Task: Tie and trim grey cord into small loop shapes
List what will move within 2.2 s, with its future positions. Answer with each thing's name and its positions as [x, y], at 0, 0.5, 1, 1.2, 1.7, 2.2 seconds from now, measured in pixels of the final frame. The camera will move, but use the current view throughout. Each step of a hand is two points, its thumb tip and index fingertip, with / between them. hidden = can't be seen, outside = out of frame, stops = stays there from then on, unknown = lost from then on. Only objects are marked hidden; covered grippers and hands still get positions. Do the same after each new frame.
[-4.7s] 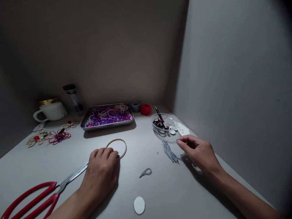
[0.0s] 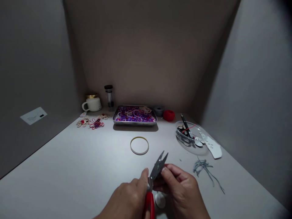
red-handled scissors: hidden [150, 189] [145, 179] [142, 174] [133, 167] [134, 168]
short grey cord piece: [161, 168] [161, 167] [161, 166] [160, 166] [157, 171] [151, 190]
right hand: [157, 165]/[154, 172] [156, 165]/[152, 171] [156, 163]/[154, 172] [158, 158]/[155, 165] [161, 181]/[158, 185] [158, 200]/[148, 199]

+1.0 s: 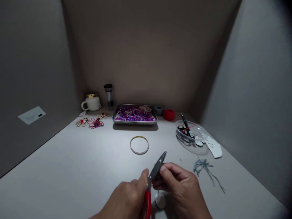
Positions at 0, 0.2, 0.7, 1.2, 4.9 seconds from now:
red-handled scissors: [144, 179] [142, 174] [133, 167] [134, 168] [151, 191]
short grey cord piece: [161, 165] [160, 166] [157, 171] [151, 191] [163, 172]
right hand: [156, 163]/[154, 172] [157, 158]/[155, 165] [161, 182]/[158, 186] [158, 200]/[148, 200] [161, 162]/[162, 168]

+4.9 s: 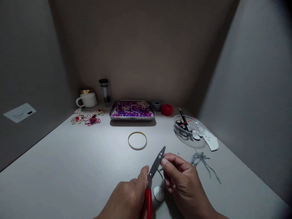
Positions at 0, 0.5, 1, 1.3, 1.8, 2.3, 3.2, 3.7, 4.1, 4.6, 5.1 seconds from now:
red-handled scissors: [149, 186] [105, 149] [96, 150] stops
short grey cord piece: [161, 167] [163, 164] [192, 160] [181, 180] [172, 176] [174, 183] [176, 191] [178, 195] [187, 214] [175, 181] [172, 174]
left hand: [152, 203]/[153, 174] [112, 152]/[106, 151] [121, 152]/[118, 155] [172, 168]/[177, 189] [172, 175]/[169, 190] [178, 184]/[171, 198] [183, 189]/[170, 202] [181, 190]/[177, 183] [183, 205]/[196, 208] [164, 169]/[164, 179] [163, 172]/[164, 182]
right hand: [159, 157]/[160, 163] [165, 155]/[163, 159] [195, 158]/[193, 159] [185, 175]/[181, 180] [172, 174]/[174, 179] [172, 179]/[173, 182] [174, 188]/[174, 189] [179, 194]/[178, 195] [185, 213]/[182, 205] [180, 182]/[173, 179] [174, 176]/[170, 175]

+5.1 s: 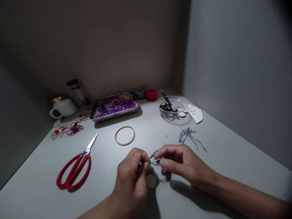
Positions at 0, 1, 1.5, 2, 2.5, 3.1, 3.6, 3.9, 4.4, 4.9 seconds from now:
thin tape roll: [125, 136] [125, 136] [130, 136] [140, 143] [132, 139] [137, 139] [137, 136] [137, 137] [133, 141] [136, 142]
short grey cord piece: [156, 162] [161, 155] [160, 157] [151, 165] [148, 159] [146, 152] hidden hidden hidden [146, 160]
left hand: [147, 163]/[148, 172] [112, 143]/[117, 145] [125, 145]/[128, 148] [138, 151]/[139, 157] [132, 144]/[133, 152] [134, 146]/[135, 154] [136, 148]/[140, 149] [136, 149]/[140, 149] [138, 151]/[140, 160] [138, 153]/[143, 162]
right hand: [157, 164]/[156, 163] [158, 152]/[161, 159] [158, 156]/[160, 163] [156, 168]/[153, 171] [145, 172]/[142, 175] [148, 153]/[146, 156] [151, 169]/[144, 175] [152, 166]/[146, 170] [152, 163]/[146, 167] [152, 159]/[148, 162]

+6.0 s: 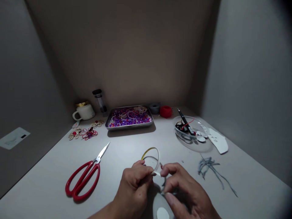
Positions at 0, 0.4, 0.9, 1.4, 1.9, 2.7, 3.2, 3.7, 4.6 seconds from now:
thin tape roll: [150, 161] [149, 163] [151, 167] [148, 167] [146, 167] [141, 163] [141, 160] [144, 161] [122, 147]
short grey cord piece: [163, 190] [162, 183] [163, 177] [164, 177] [164, 179] [166, 180] [162, 179] [160, 177] hidden
small white tape strip: hidden hidden hidden [159, 175] [157, 176] [154, 172] [153, 170] [156, 173] [155, 186]
left hand: [151, 175]/[155, 189] [152, 180]/[156, 192] [152, 182]/[156, 196] [149, 178]/[154, 189] [148, 172]/[142, 189] [136, 159]/[139, 169] [144, 167]/[147, 180] [147, 172]/[149, 183] [147, 170]/[150, 196]
right hand: [171, 193]/[168, 197] [171, 183]/[166, 186] [166, 177]/[165, 181] [167, 175]/[167, 181] [165, 178]/[166, 184] [167, 177]/[168, 184] [166, 179]/[165, 184] [164, 179]/[161, 183] [170, 196]/[163, 203]

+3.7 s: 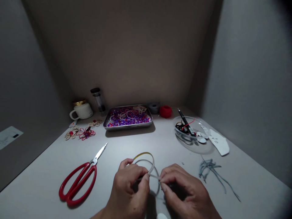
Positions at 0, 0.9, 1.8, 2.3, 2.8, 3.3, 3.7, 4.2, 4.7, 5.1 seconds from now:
thin tape roll: [143, 164] [120, 149] stops
short grey cord piece: [160, 182] hidden [161, 183] [161, 181] [162, 183] [164, 188] [163, 189] [160, 192] [161, 182] [162, 186]
small white tape strip: [155, 177] [155, 192] [157, 176] [160, 179] [161, 181] [163, 184] [163, 185] [160, 190] [156, 187] [158, 188]
left hand: [146, 176]/[149, 189] [146, 174]/[149, 203] [155, 177]/[158, 189] [158, 181]/[163, 192] [163, 184]/[169, 205] [166, 188]/[162, 204] [162, 183]/[160, 192] [158, 192]/[160, 204] [154, 185]/[154, 191] [157, 187]/[157, 195]
right hand: [164, 184]/[161, 189] [171, 203]/[164, 212] [160, 184]/[161, 192] [160, 181]/[161, 190] [160, 182]/[162, 190] [161, 181]/[162, 189] [161, 185]/[163, 192] [159, 194]/[163, 202] [172, 196]/[163, 193] [166, 193]/[160, 193]

